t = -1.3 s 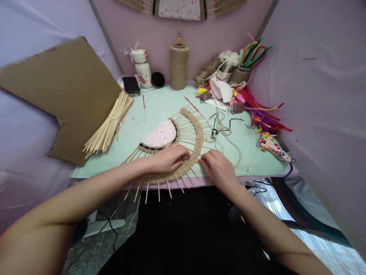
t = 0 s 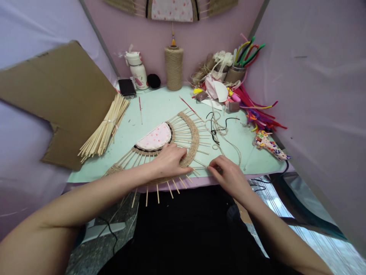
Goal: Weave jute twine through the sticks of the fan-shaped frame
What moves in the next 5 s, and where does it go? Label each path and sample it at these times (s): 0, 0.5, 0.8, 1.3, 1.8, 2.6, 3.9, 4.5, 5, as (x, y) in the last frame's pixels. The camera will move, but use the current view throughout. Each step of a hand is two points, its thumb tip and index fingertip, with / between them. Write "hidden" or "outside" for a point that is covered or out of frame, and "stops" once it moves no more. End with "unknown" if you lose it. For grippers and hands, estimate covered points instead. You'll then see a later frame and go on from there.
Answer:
fan-shaped stick frame with woven jute: (162, 152) (161, 153) (160, 154) (158, 154) (157, 153) (158, 155) (158, 156) stops
loose strand of jute twine: (222, 145) (222, 141) (222, 140) (222, 140) (224, 140) (225, 143) (226, 139) (225, 139) (225, 135)
left hand: (193, 170)/(183, 160) (190, 173)/(180, 167) (184, 163)/(181, 165) (185, 157)/(181, 159) (189, 164)/(181, 161) (186, 165)/(176, 166) (196, 149)/(199, 149) (198, 156)/(199, 146) (199, 162)/(200, 152)
right hand: (210, 166)/(211, 170) (201, 153)/(200, 156) (200, 154)/(201, 157) (200, 156)/(201, 159) (204, 156)/(206, 159) (210, 167)/(213, 170) (204, 151)/(207, 154) (218, 152)/(218, 155) (214, 147)/(214, 150)

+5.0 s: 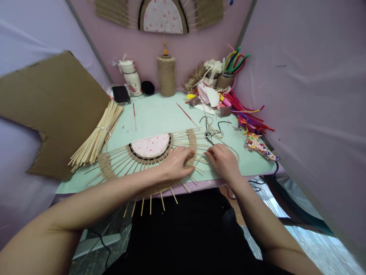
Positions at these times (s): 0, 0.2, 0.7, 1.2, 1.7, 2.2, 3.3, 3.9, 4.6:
fan-shaped stick frame with woven jute: (152, 165) (154, 166) (155, 165) (155, 165) (154, 165) (152, 167) (153, 169) (153, 172) (153, 172)
left hand: (193, 167)/(194, 157) (195, 169)/(195, 159) (193, 155)/(197, 151) (191, 152)/(195, 150) (189, 148)/(189, 151) (183, 149)/(186, 150) (189, 153)/(193, 152) (188, 149)/(192, 151) (189, 148)/(189, 153)
right hand: (207, 151)/(208, 155) (202, 150)/(203, 153) (204, 149)/(205, 152) (207, 148)/(208, 151) (209, 148)/(211, 150) (214, 147)/(216, 150) (205, 141)/(204, 143) (209, 146)/(212, 150) (216, 147)/(214, 147)

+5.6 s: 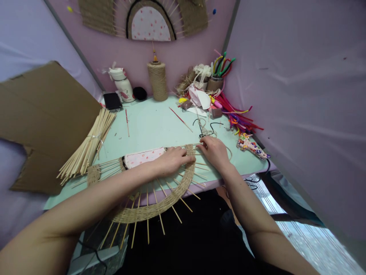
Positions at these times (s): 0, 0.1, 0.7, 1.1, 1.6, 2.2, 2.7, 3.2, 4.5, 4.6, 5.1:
loose strand of jute twine: (207, 136) (207, 136) (208, 136) (205, 135) (202, 134) (210, 140) (210, 139) (208, 136) (200, 137) stops
colorful patterned hot glue gun: (252, 146) (252, 146) (252, 146) (252, 146) (252, 146) (252, 146) (252, 146) (252, 146) (255, 135) (234, 142) (210, 149)
left hand: (185, 161)/(194, 161) (185, 160)/(193, 158) (183, 160)/(191, 150) (185, 162)/(190, 155) (188, 162)/(191, 155) (189, 147)/(191, 145) (190, 148)/(195, 147) (195, 146)/(197, 146) (194, 142)/(195, 144) stops
right hand: (199, 144)/(200, 144) (199, 144)/(201, 144) (203, 145)/(204, 143) (205, 141)/(202, 139) (198, 140)/(195, 139) (207, 149)/(202, 149) (205, 149)/(200, 149) (206, 142)/(201, 139) (250, 142)/(246, 145) (230, 149)/(231, 153) (207, 150)/(211, 160)

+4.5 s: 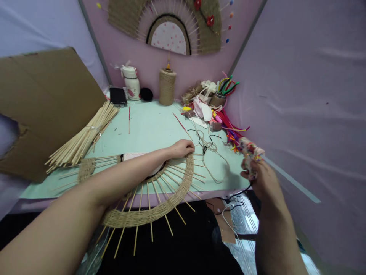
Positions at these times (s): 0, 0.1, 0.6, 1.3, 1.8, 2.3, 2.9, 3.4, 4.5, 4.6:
colorful patterned hot glue gun: (250, 153) (232, 156) (208, 159) (207, 156) (206, 156) (206, 156) (207, 156) (208, 157) (240, 163) (240, 163)
right hand: (247, 159)/(242, 160) (228, 162)/(228, 166) (206, 159)/(208, 170) (204, 157)/(207, 168) (204, 157)/(208, 168) (202, 158)/(208, 169) (203, 158)/(208, 169) (206, 160)/(212, 170) (209, 150)/(206, 136) (199, 149)/(193, 136)

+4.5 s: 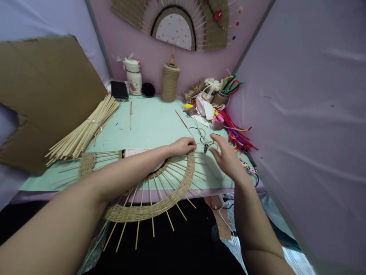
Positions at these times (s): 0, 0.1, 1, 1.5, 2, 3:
left hand: (196, 147)/(196, 150) (195, 147)/(195, 149) (187, 151)/(193, 148) (187, 152)/(197, 154) (200, 148)/(192, 150) (203, 144)/(201, 148)
right hand: (212, 148)/(209, 134) (201, 147)/(196, 134) (201, 155)/(196, 156) (203, 156)/(199, 158) (206, 156)/(201, 156) (205, 160)/(199, 161)

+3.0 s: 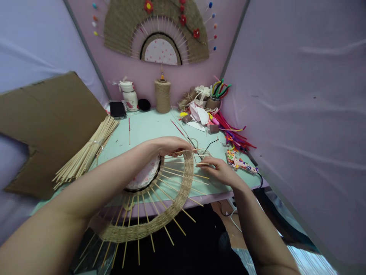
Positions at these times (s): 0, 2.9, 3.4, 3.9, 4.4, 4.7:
fan-shaped stick frame with woven jute: (143, 191) (108, 143) (101, 145) (110, 159) (132, 164) (132, 163)
loose strand of jute twine: (201, 155) (196, 171) (189, 147) (183, 122) (190, 110) (204, 121)
left hand: (196, 151)/(196, 155) (110, 59)/(127, 62) (105, 51)/(112, 47) (132, 69)/(134, 68) (170, 105)/(174, 102) (173, 106)/(176, 104)
right hand: (202, 166)/(197, 168) (218, 239)/(217, 237) unknown

